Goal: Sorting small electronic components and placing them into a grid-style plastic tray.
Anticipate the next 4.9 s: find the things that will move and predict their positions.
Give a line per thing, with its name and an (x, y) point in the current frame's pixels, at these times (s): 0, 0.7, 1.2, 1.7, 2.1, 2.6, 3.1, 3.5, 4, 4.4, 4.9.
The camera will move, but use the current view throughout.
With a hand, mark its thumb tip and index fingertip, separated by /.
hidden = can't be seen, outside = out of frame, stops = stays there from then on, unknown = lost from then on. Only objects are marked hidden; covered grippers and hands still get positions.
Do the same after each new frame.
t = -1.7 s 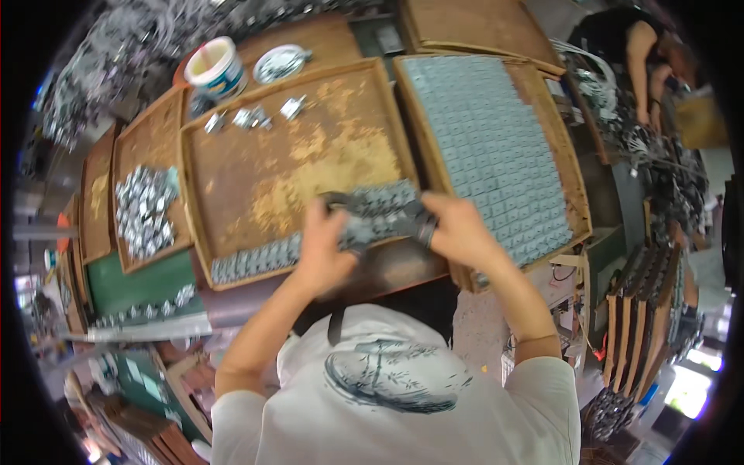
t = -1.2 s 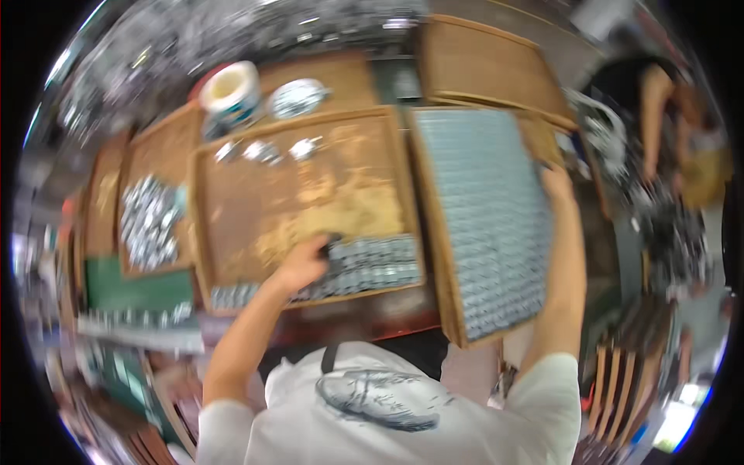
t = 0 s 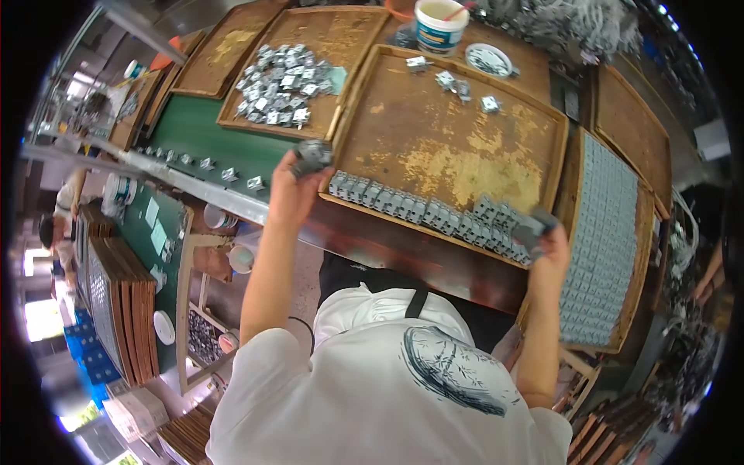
small metal switch component: (314, 153) (499, 233) (507, 232) (532, 251) (446, 161) (459, 181) (474, 196) hidden hidden hidden hidden
gray plastic cover: (530, 229) (503, 242) (498, 238) (513, 256) (419, 163) (450, 186) (471, 199) hidden hidden hidden (471, 200)
gray plastic cover: hidden hidden hidden hidden hidden hidden (622, 226) (576, 246) (565, 257) (563, 255) (538, 241)
left hand: (308, 158)/(314, 142) (477, 248)/(491, 225) (466, 251)/(493, 213) (499, 274)/(517, 248) (422, 168)/(425, 148) (439, 187)/(452, 180) (467, 198)/(477, 192) (489, 205)/(505, 185) (493, 206)/(500, 199) (474, 203)/(485, 185) (278, 195)/(270, 188)
right hand: (528, 230)/(535, 210) (501, 260)/(514, 252) (492, 255)/(499, 245) (506, 267)/(505, 255) (631, 240)/(635, 242) (639, 240)/(643, 236) (628, 222)/(630, 212) (577, 241)/(581, 229) (568, 255)/(572, 240) (562, 252)/(568, 238) (538, 237)/(541, 222)

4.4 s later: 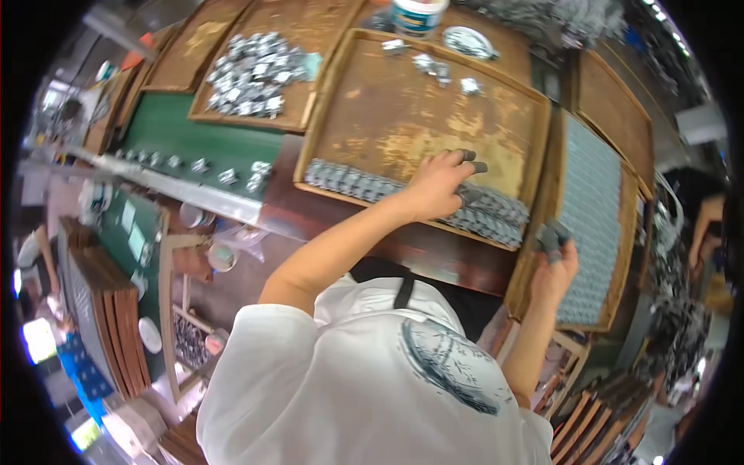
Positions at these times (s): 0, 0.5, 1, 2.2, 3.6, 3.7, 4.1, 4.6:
small metal switch component: (256, 184) (257, 182) (361, 178) (475, 234) hidden hidden hidden hidden
gray plastic cover: (549, 238) (521, 225) (469, 232) (474, 240) (450, 181) stops
small metal switch component: (470, 86) (470, 86) (470, 86) (470, 86) (476, 93) (476, 93) (480, 173) (491, 220)
gray plastic cover: hidden hidden hidden hidden (608, 222) (589, 230) (532, 223) (498, 227)
left hand: (456, 189)/(467, 170) (254, 190)/(246, 183) (354, 180)/(356, 152) (468, 266)/(486, 224) (456, 96)/(470, 85) (466, 96)/(478, 83) (480, 191)/(483, 164) (468, 233)/(491, 208)
right hand: (548, 235)/(554, 222) (524, 222)/(526, 206) (461, 244)/(468, 217) (464, 260)/(474, 239) (619, 222)/(620, 212) (595, 224)/(598, 213) (531, 226)/(536, 209) (500, 245)/(512, 232)

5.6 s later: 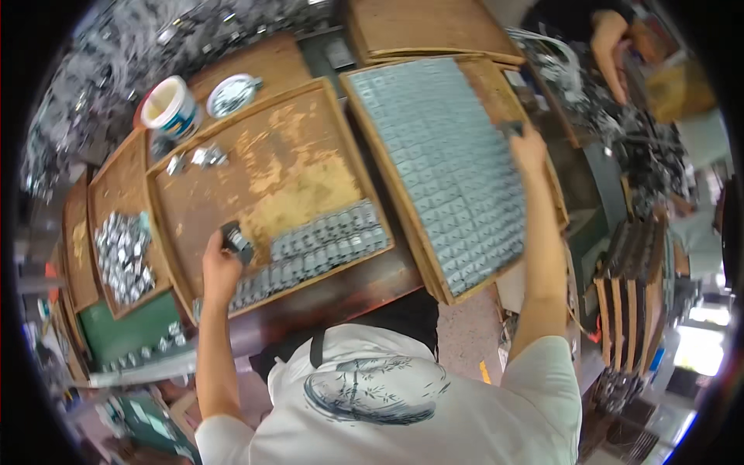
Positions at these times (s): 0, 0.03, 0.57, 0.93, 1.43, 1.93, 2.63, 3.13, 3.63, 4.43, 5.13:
gray plastic cover: (241, 244) (240, 247) (269, 249) (269, 249) (269, 249) (269, 249) (269, 249) (269, 249) (269, 249) hidden hidden
small metal switch component: hidden hidden (179, 334) (179, 323) (180, 301) (289, 311) (279, 307) (301, 308) (310, 286) (260, 251) hidden
gray plastic cover: hidden hidden hidden (458, 160) (386, 222) (357, 260) (338, 291) (334, 300) (326, 281) (266, 251) (262, 249)
left hand: (248, 252)/(245, 231) (246, 252)/(247, 231) (247, 262)/(247, 232) (187, 321)/(177, 318) (189, 294)/(182, 276) (287, 288)/(289, 266) (296, 308)/(290, 278) (312, 311)/(307, 290) (320, 311)/(311, 267) (268, 264)/(262, 235) (227, 286)/(219, 256)
right hand: (501, 130)/(505, 125) (509, 131)/(514, 128) (519, 114)/(525, 113) (458, 153)/(454, 137) (380, 212)/(378, 193) (351, 256)/(347, 239) (336, 299)/(339, 275) (341, 308)/(341, 287) (344, 287)/(337, 278) (435, 197)/(430, 188) (522, 131)/(525, 128)

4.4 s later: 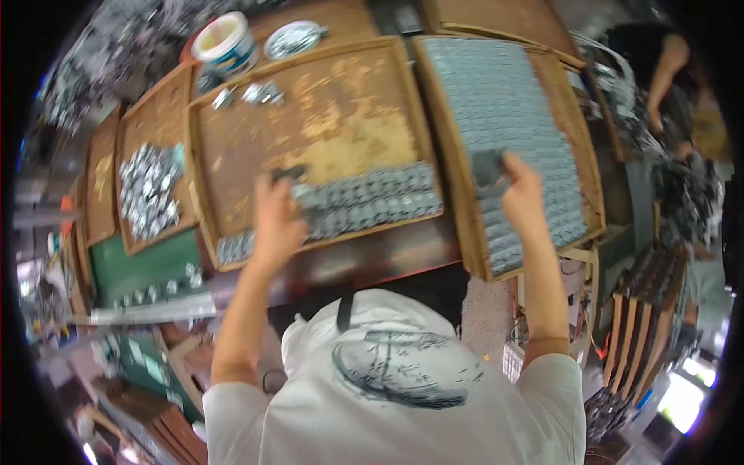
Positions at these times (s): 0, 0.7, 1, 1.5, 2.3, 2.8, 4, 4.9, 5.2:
small metal switch component: (195, 280) (195, 280) (189, 273) (180, 260) (331, 249) (341, 228) (275, 198) hidden hidden
gray plastic cover: hidden hidden hidden (488, 147) (351, 253) (355, 232) (278, 202) (281, 210) (281, 210)
gray plastic cover: hidden hidden hidden hidden hidden hidden hidden (580, 137) (510, 150)
left hand: (300, 217)/(298, 186) (250, 236)/(247, 204) (192, 278)/(183, 276) (184, 258)/(181, 255) (331, 263)/(329, 229) (347, 255)/(340, 207) (269, 206)/(280, 188) (228, 234)/(221, 210) (194, 268)/(185, 268)
right hand: (487, 172)/(482, 163) (567, 128)/(570, 126) (578, 117)/(583, 117) (503, 140)/(487, 125) (368, 257)/(373, 240) (375, 241)/(372, 225) (572, 143)/(576, 140) (585, 134)/(581, 125) (510, 144)/(509, 125)

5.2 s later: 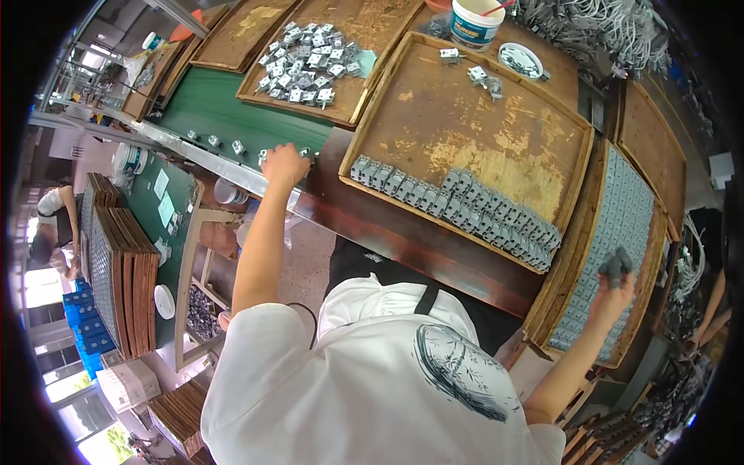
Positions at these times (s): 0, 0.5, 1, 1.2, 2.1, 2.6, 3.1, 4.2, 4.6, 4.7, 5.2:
small metal switch component: (305, 153) (311, 120) (451, 185) (491, 218) (509, 238) (519, 259) (482, 198) hidden hidden hidden hidden
gray plastic cover: (613, 267) (576, 248) (541, 241) (521, 248) (507, 251) (510, 263) (463, 198) (440, 174) stops
small metal switch component: hidden hidden hidden hidden hidden hidden hidden hidden (273, 145) (281, 138) (456, 199)
gray plastic cover: hidden hidden hidden hidden hidden hidden hidden (638, 287) (595, 262) (588, 261) (514, 253)
left hand: (302, 157)/(290, 150) (321, 129)/(316, 116) (444, 194)/(451, 166) (471, 222)/(481, 195) (486, 260)/(507, 221) (496, 281)/(527, 237) (450, 202)/(470, 183) (287, 157)/(275, 159) (261, 138)/(272, 143) (263, 136)/(280, 133) (450, 204)/(457, 183)
right hand: (616, 264)/(622, 251) (576, 243)/(580, 229) (540, 242)/(549, 224) (513, 258)/(525, 236) (501, 262)/(521, 250) (500, 275)/(516, 265) (590, 286)/(592, 284) (643, 284)/(646, 277) (596, 256)/(601, 245) (590, 254)/(595, 244) (501, 257)/(514, 243)

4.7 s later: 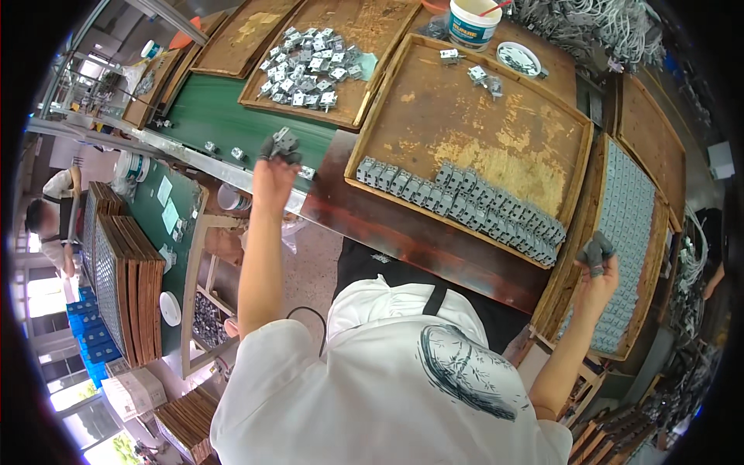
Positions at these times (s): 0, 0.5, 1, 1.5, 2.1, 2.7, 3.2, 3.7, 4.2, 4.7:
small metal switch component: (285, 142) (462, 195) (497, 235) (499, 242) (424, 154) (430, 162) hidden hidden hidden hidden
gray plastic cover: (593, 252) (522, 247) (521, 247) (517, 251) (448, 164) (439, 168) stops
small metal switch component: (306, 173) (306, 173) (306, 173) (306, 173) (306, 173) (306, 173) (298, 167) (392, 172) (500, 245) (501, 254)
gray plastic cover: hidden hidden hidden hidden hidden hidden (627, 283) (530, 248) (507, 251) (502, 262)
left hand: (266, 141)/(283, 137) (456, 200)/(463, 180) (490, 252)/(504, 227) (496, 266)/(515, 221) (418, 165)/(435, 143) (415, 168)/(432, 152) (303, 172)/(298, 164) (387, 180)/(392, 164) (492, 260)/(507, 236) (490, 275)/(521, 231)
right hand: (594, 245)/(599, 235) (508, 252)/(520, 237) (510, 259)/(525, 252) (498, 260)/(513, 246) (616, 283)/(617, 281) (636, 302)/(636, 297) (629, 280)/(634, 269) (527, 253)/(529, 241) (509, 264)/(520, 255) (487, 273)/(502, 256)

